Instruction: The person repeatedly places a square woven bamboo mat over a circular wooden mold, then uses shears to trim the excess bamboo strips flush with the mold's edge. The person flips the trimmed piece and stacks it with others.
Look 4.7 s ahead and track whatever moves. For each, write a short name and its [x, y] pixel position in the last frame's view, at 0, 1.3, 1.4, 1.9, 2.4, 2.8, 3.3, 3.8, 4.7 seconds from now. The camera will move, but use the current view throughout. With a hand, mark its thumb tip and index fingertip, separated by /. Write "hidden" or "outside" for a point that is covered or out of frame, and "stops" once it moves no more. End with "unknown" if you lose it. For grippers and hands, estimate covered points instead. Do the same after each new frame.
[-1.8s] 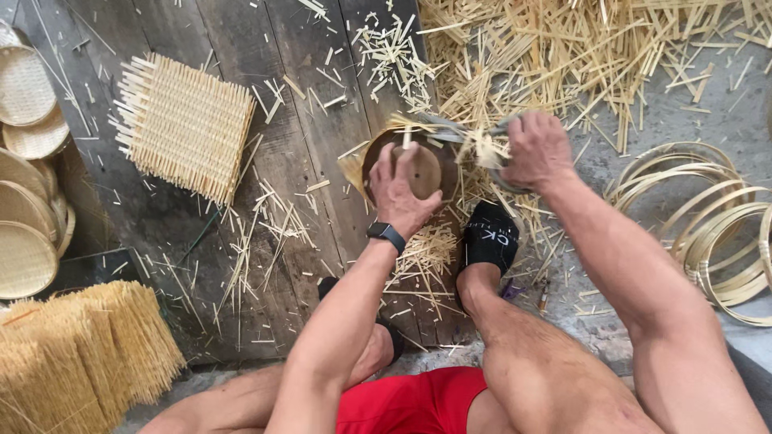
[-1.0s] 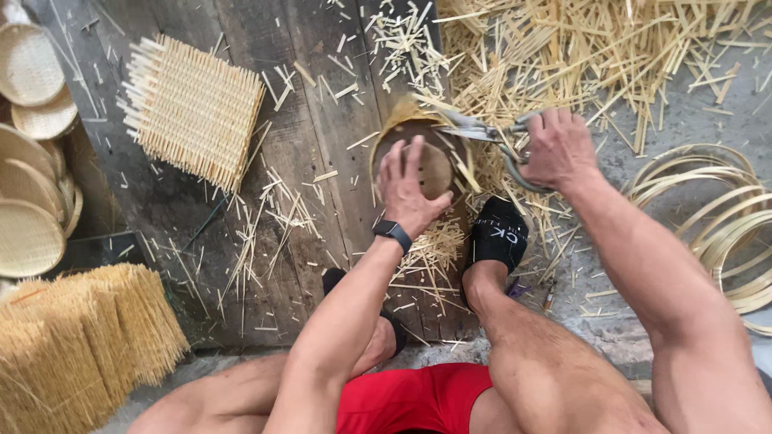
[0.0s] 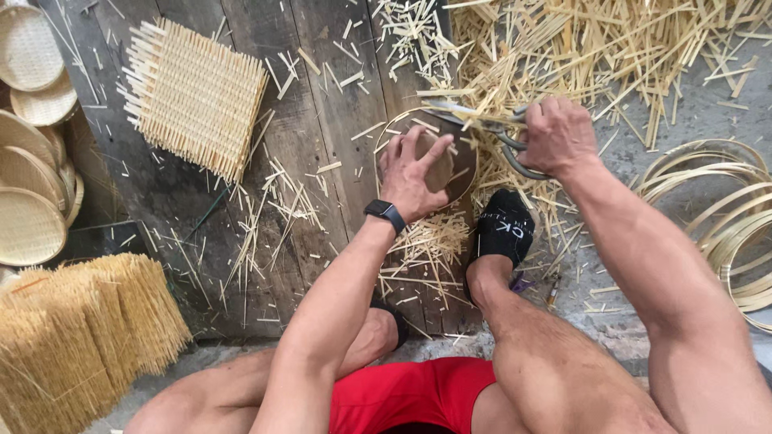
large metal shears: [492, 124] [577, 106] stops
round wooden mold: [427, 159] [435, 169] [436, 168] [430, 153] [435, 155] [453, 166] [510, 166] [459, 136] [425, 133]
round woven bamboo tray: [427, 158] [437, 167] [438, 166] [431, 153] [418, 138] [408, 144] [401, 127] hidden hidden
woven bamboo mat: [197, 100] [197, 100] [197, 100] [197, 100] [197, 100] [197, 100] [197, 100] [187, 83] [231, 124]
left hand: [440, 197]/[450, 139] [393, 154]/[389, 149] [397, 161]/[391, 155] [408, 192]/[412, 187] [400, 183]/[394, 165] [376, 135]/[387, 128] [359, 121]/[354, 125] [253, 133]/[230, 120] [199, 157]/[199, 163]
right hand: [520, 133]/[541, 126] [480, 174]/[478, 181] [480, 173]/[477, 178] [471, 181]/[468, 184] [462, 169]/[479, 138] [467, 180]/[470, 139] [538, 174]/[520, 145] [485, 152]/[482, 126] [458, 158]/[455, 161]

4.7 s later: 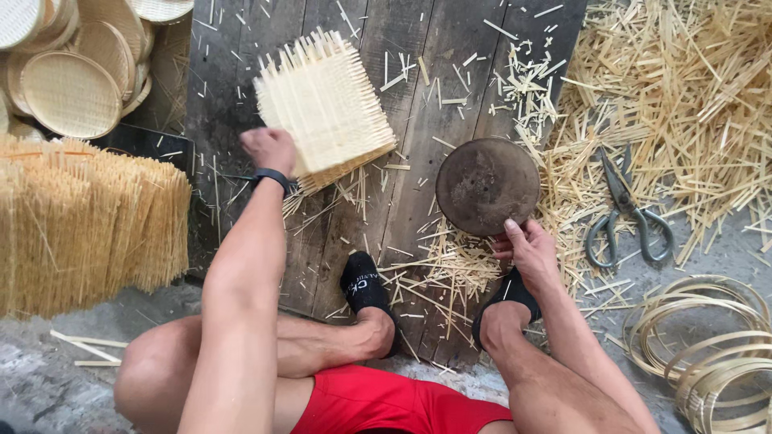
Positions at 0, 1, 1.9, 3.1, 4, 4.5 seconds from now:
woven bamboo mat: [323, 106] [487, 194] [480, 199] [491, 193] stops
thin bamboo hoop: hidden hidden hidden [535, 371] [506, 229] [498, 204]
left hand: [279, 121]/[276, 127] [436, 192]/[429, 183] [452, 255]/[477, 223] [497, 188]/[501, 272] [459, 136]/[449, 165] [420, 123]/[421, 155]
right hand: [509, 221]/[503, 222] [531, 205]/[545, 204] [609, 251]/[615, 254] [496, 285]/[501, 273] [612, 173]/[581, 205] [598, 177]/[588, 225]

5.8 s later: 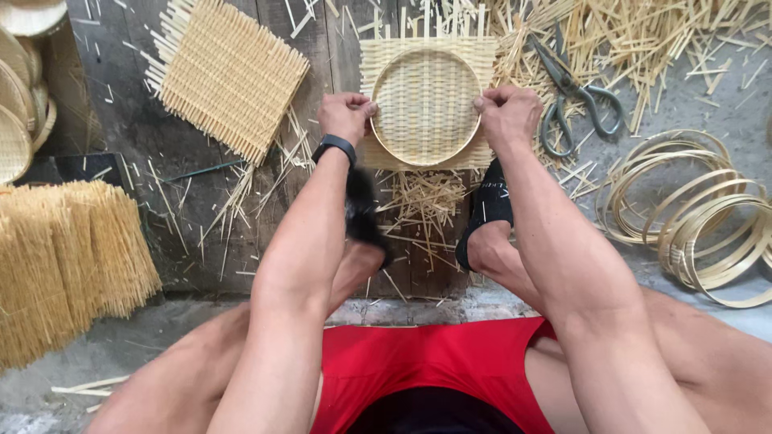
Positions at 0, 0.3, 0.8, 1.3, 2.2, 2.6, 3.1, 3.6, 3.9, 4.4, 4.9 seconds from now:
large metal shears: [572, 90] [572, 90] [572, 90] [572, 90] [572, 90] [572, 90] [560, 99] [536, 146] [502, 124] [514, 119] [501, 108]
woven bamboo mat: [427, 102] [427, 102] [427, 102] [448, 92] [431, 113] [458, 70] [424, 121] [430, 115] [429, 116] [433, 119] [432, 124]
thin bamboo hoop: [426, 107] [429, 109] [429, 110] [442, 111] [430, 116] [451, 83] hidden hidden hidden [433, 122] [432, 127]
left hand: [374, 104]/[368, 99] [378, 103]/[374, 102] [375, 96]/[369, 91] [430, 62]/[434, 56] [433, 51]/[432, 53] [433, 96]/[434, 50] [451, 157]/[431, 92] [466, 146]/[445, 82] [465, 139]/[429, 86] [455, 154]/[449, 91] [441, 168]/[458, 105]
right hand: [480, 101]/[486, 96] [481, 101]/[486, 96] [479, 100]/[489, 93] [406, 144]/[402, 105] [484, 29]/[481, 35] [687, 105]/[684, 105] [551, 142]/[583, 123] [519, 166]/[548, 147] [509, 144]/[537, 141] [531, 130]/[547, 127] [523, 127]/[546, 110]

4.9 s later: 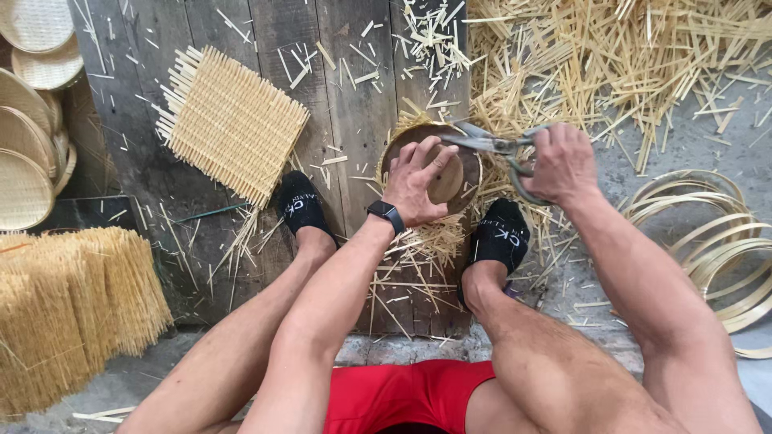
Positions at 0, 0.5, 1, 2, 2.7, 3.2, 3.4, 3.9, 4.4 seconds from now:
round wooden mold: [431, 170] [424, 169] [426, 173] [432, 176] [430, 175] [430, 175] [431, 178] [432, 180] [431, 186]
woven bamboo mat: [431, 169] [424, 168] [426, 172] [432, 174] [430, 174] [430, 174] [431, 176] [432, 179] [431, 185]
thin bamboo hoop: [431, 170] [424, 169] [426, 173] [432, 176] [430, 175] [430, 175] [431, 178] [432, 180] [431, 186]
left hand: [442, 209]/[456, 150] [456, 192]/[442, 137] [457, 200]/[437, 145] [441, 216]/[459, 164] [455, 206]/[430, 147] [455, 203]/[430, 148] [448, 206]/[439, 150] [451, 214]/[455, 163] [442, 220]/[461, 181]
right hand: [525, 164]/[549, 148] [518, 169]/[550, 140] [520, 165]/[548, 155] [509, 164]/[534, 150] [503, 170]/[539, 148] [514, 163]/[544, 147] [529, 158]/[541, 159] [531, 157]/[547, 158] [526, 165]/[545, 155]

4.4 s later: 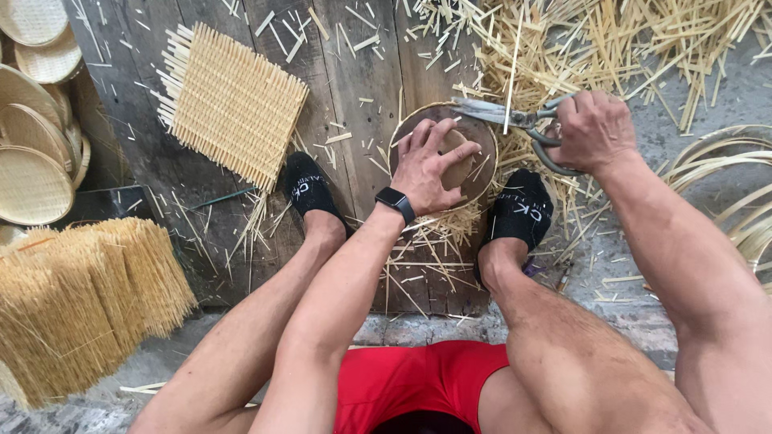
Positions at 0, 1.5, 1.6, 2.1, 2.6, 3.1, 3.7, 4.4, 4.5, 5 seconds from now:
large metal shears: [521, 119] [617, 62] stops
round wooden mold: [443, 157] [452, 161] [450, 159] [448, 162] [451, 148] [458, 142] [465, 166] [471, 126] [473, 125] [550, 152]
woven bamboo mat: [443, 156] [453, 160] [451, 157] [448, 162] [453, 150] [458, 142] [463, 145] [460, 107] [462, 104] [413, 160]
thin bamboo hoop: [443, 157] [453, 160] [451, 157] [448, 162] [453, 150] [458, 142] [463, 145] [460, 107] [462, 104] [413, 160]
left hand: [457, 193]/[476, 149] [449, 101]/[441, 98] [433, 90]/[433, 87] [407, 152]/[403, 141] [397, 153]/[407, 152] [435, 177]/[436, 176] [444, 174]/[445, 138] [447, 144]/[439, 112] [436, 137]/[432, 108] [374, 160]/[373, 160]
right hand: [551, 126]/[574, 113] [492, 131]/[499, 135] [495, 131]/[500, 133] [731, 39]/[714, 48] [497, 161]/[493, 160] [495, 165]/[493, 173] [494, 146]/[482, 124] [456, 156]/[477, 122] [467, 158]/[478, 123] [590, 171]/[569, 143]

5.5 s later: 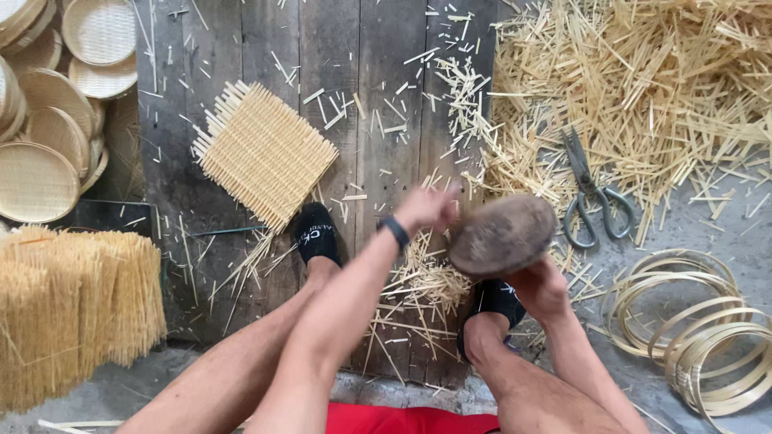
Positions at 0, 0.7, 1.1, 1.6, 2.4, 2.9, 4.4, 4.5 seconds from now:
round wooden mold: [502, 236] [430, 201] [430, 201] [430, 201] [430, 201] hidden hidden hidden
woven bamboo mat: [265, 156] [265, 156] [260, 147] [258, 141] [402, 149] [430, 200] [406, 209] [406, 209]
left hand: [461, 184]/[455, 209] [315, 189]/[286, 161] [274, 182]/[263, 164] [295, 196]/[273, 178] [378, 222]/[394, 211] [388, 211]/[383, 200] [321, 203]/[302, 188] [321, 201]/[302, 185]
right hand: [535, 252]/[507, 236] [484, 240]/[477, 237] [492, 236]/[484, 233] [489, 239]/[482, 234] [516, 211]/[487, 214] [465, 217]/[476, 205] [700, 350]/[708, 350] [688, 333]/[702, 336]

